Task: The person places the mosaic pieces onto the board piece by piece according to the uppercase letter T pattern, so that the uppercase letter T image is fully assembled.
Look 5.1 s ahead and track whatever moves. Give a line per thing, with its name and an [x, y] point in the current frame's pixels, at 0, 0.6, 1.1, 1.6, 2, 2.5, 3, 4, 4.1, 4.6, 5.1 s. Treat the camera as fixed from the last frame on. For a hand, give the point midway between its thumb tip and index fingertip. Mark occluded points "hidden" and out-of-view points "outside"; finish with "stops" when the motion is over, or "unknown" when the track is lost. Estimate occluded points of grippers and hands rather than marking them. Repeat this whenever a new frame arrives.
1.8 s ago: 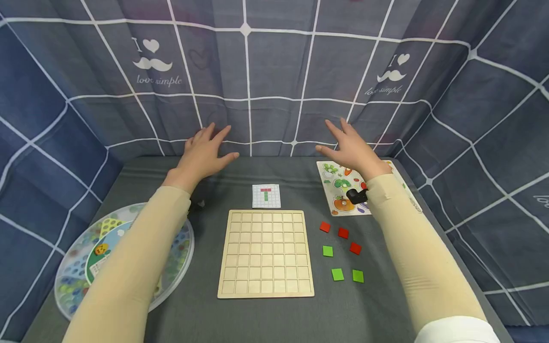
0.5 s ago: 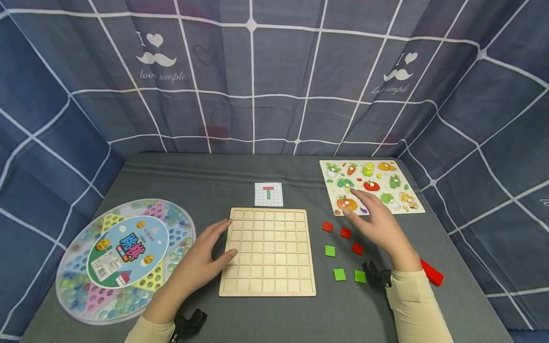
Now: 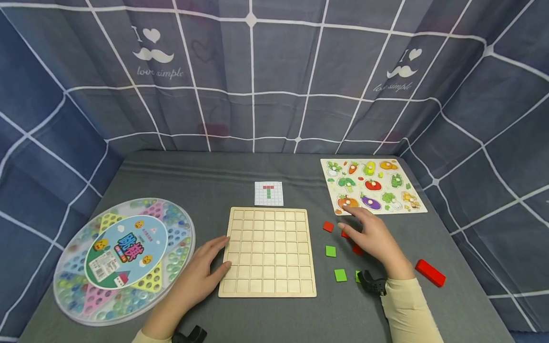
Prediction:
red square tile: [328, 226] [328, 226] [328, 226] [328, 226] [325, 221] [296, 215] [266, 220] [258, 224] stops
right hand: [341, 218] [333, 223] [328, 228] [328, 230] [324, 224] [296, 217] [265, 224] [258, 227] [264, 221] [297, 213] [329, 220]

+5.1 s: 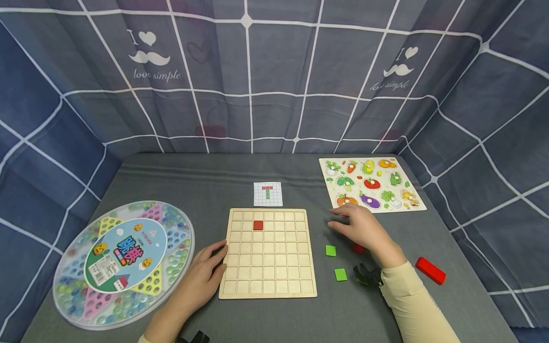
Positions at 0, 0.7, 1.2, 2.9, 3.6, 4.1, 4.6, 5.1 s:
red square tile: hidden [346, 232] [346, 232] [279, 219] [269, 225] stops
right hand: [328, 220] [349, 233] [348, 235] [280, 221] [267, 228] [278, 222] [324, 224] [358, 239]

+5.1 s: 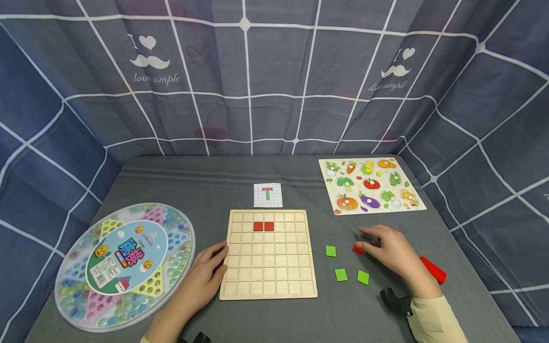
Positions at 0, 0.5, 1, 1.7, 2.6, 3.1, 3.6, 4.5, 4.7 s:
red square tile: [358, 248] [359, 247] [359, 247] [337, 227] [284, 222] [280, 226] stops
right hand: [358, 239] [360, 249] [360, 251] [336, 230] [282, 225] [278, 228] [283, 227] [334, 241] [336, 244]

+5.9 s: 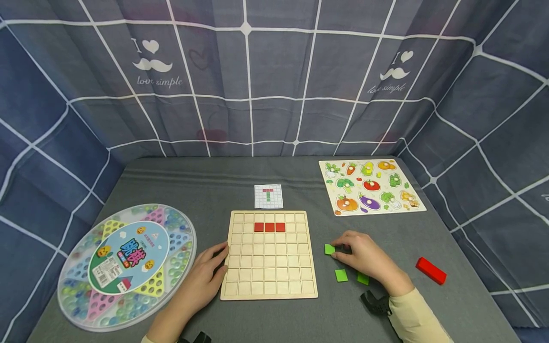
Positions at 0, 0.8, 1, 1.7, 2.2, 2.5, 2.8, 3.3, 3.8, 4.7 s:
green square tile: [329, 250] [289, 233] [279, 232] [270, 236] stops
right hand: [330, 253] [290, 236] [279, 236] [270, 241] [273, 239] [288, 238] [304, 243] [335, 258] [343, 270] [340, 278]

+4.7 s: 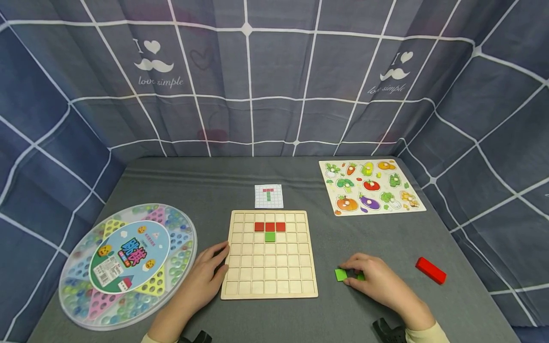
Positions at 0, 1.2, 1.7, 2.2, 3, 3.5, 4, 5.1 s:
green square tile: [341, 274] [310, 251] [283, 246] [271, 247] stops
right hand: [340, 277] [309, 256] [281, 250] [269, 252] [270, 253] [293, 252] [330, 260] [363, 281]

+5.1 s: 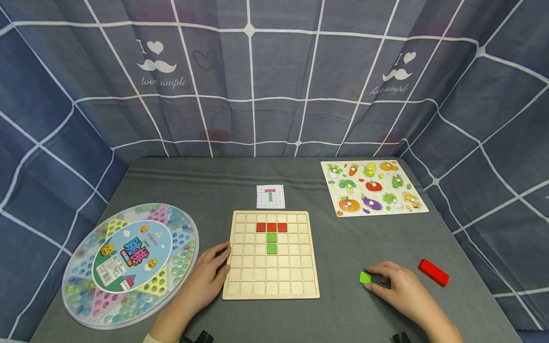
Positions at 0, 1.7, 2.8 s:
green square tile: [365, 277] [290, 255] hidden
right hand: [365, 282] [289, 259] unknown

